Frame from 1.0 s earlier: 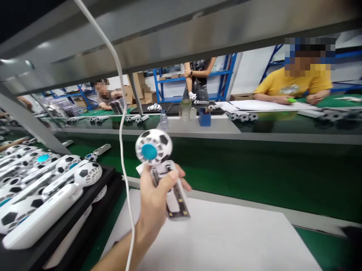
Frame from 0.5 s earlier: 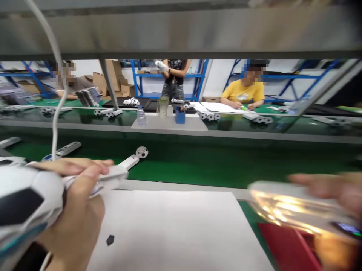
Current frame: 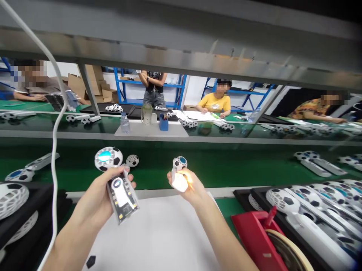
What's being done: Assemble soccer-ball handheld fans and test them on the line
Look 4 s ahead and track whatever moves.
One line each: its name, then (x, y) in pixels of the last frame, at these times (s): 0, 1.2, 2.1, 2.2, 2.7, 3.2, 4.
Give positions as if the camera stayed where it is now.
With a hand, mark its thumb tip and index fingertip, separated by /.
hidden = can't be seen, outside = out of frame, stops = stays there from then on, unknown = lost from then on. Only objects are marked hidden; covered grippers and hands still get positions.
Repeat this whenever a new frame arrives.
soccer-ball handheld fan: (117, 183) (135, 189) (133, 188) (133, 188) (137, 189) (143, 190) (138, 185)
soccer-ball handheld fan: (180, 175) (196, 165) (196, 165) (196, 165) (198, 164) (199, 163) (207, 162)
left hand: (127, 169)/(128, 169) (141, 177)/(146, 176) (141, 177)/(144, 174) (141, 177)/(144, 175) (148, 177)/(150, 177) (144, 183)/(153, 177) (145, 176)/(146, 171)
right hand: (177, 171)/(178, 169) (191, 171)/(190, 151) (192, 175)/(194, 148) (192, 176)/(194, 149) (191, 182)/(196, 146) (189, 177)/(194, 150) (193, 177)/(201, 148)

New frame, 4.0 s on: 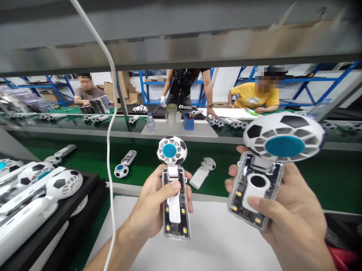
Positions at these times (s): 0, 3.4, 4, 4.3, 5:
soccer-ball handheld fan: (174, 188) hidden (218, 166) stops
soccer-ball handheld fan: (203, 172) (264, 177) (240, 172) (197, 153) (160, 147)
soccer-ball handheld fan: (125, 164) (125, 164) (125, 164) (125, 164) (172, 171)
left hand: (182, 180)/(181, 174) (274, 192)/(259, 179) (248, 170)/(242, 173) (204, 158)/(201, 154) (161, 149)/(167, 138)

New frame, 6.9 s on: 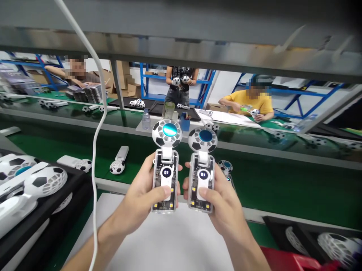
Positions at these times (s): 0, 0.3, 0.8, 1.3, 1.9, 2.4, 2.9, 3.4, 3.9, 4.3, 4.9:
soccer-ball handheld fan: (166, 166) (165, 167) (169, 169) (165, 170) (137, 180) (83, 176) (132, 193) hidden (111, 215) hidden (152, 178)
soccer-ball handheld fan: (202, 168) (201, 170) (202, 170) (200, 171) (234, 197) (209, 179) (200, 172) (269, 203) stops
soccer-ball handheld fan: (75, 163) (75, 163) (75, 163) (75, 163) (75, 163) (75, 163) (75, 163) (75, 163) (75, 163) (75, 163) (140, 179)
left hand: (173, 184)/(168, 155) (176, 190)/(172, 158) (178, 185)/(174, 158) (177, 184)/(173, 157) (161, 170)/(152, 163) (121, 164)/(114, 166) (161, 169)/(156, 168) (164, 166)/(158, 163) (167, 169)/(160, 167) (167, 166)/(163, 160) (143, 179)/(141, 173)
right hand: (198, 183)/(195, 160) (198, 187)/(200, 156) (199, 184)/(201, 154) (198, 186)/(199, 155) (214, 187)/(214, 182) unknown

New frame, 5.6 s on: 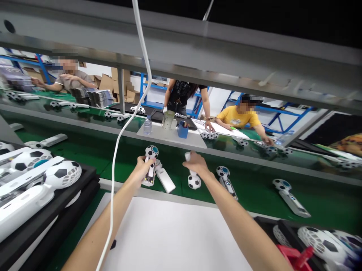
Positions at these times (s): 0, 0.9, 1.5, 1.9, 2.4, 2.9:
soccer-ball handheld fan: (150, 166) (161, 164) (168, 159) (190, 164) stops
soccer-ball handheld fan: (192, 171) (223, 198) (234, 160) (249, 173) (228, 171) (228, 171)
left hand: (155, 157)/(150, 158) (168, 164)/(171, 156) (163, 160)/(172, 149) (188, 181)/(178, 154) (189, 189)/(181, 155) (189, 182)/(183, 157)
right hand: (185, 162)/(188, 159) (212, 190)/(214, 191) (216, 168)/(202, 155) (197, 178)/(205, 158) (202, 185)/(210, 155) (205, 182)/(212, 155)

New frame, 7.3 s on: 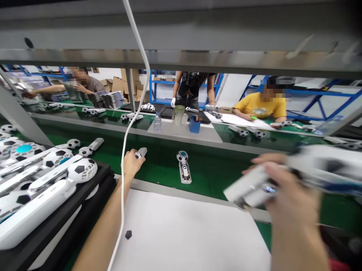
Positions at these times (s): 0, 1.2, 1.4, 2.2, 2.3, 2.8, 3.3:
soccer-ball handheld fan: (139, 154) (173, 173) (174, 173) (183, 176) (182, 175) (180, 175) (184, 176)
left hand: (143, 158)/(139, 155) (165, 153)/(167, 154) (168, 150)/(169, 152) (193, 174)/(182, 148) (194, 176)/(184, 154) (189, 164)/(182, 153) (185, 163)/(183, 154)

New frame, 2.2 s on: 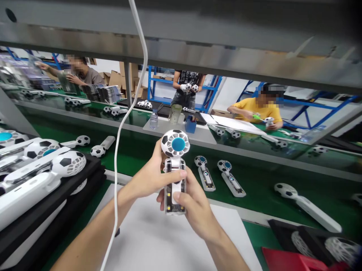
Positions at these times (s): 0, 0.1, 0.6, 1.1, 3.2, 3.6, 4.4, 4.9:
soccer-ball handheld fan: (175, 172) (175, 171) (173, 171) (177, 172) (257, 177) (200, 167) (206, 170) (206, 170)
soccer-ball handheld fan: (103, 147) (103, 147) (103, 147) (103, 147) (163, 166) (162, 167) (166, 171) (163, 173)
left hand: (186, 171)/(176, 144) (186, 173)/(178, 151) (183, 161)/(177, 150) (179, 160)/(178, 151) (152, 149)/(158, 152) (155, 148)/(159, 152) (154, 142)/(161, 152) (156, 139)/(163, 152)
right hand: (173, 189)/(172, 162) (170, 190)/(174, 160) (170, 193)/(174, 158) (175, 190)/(178, 159) (227, 162)/(228, 164) (193, 169)/(200, 163) (178, 191)/(169, 173) (170, 193)/(163, 171)

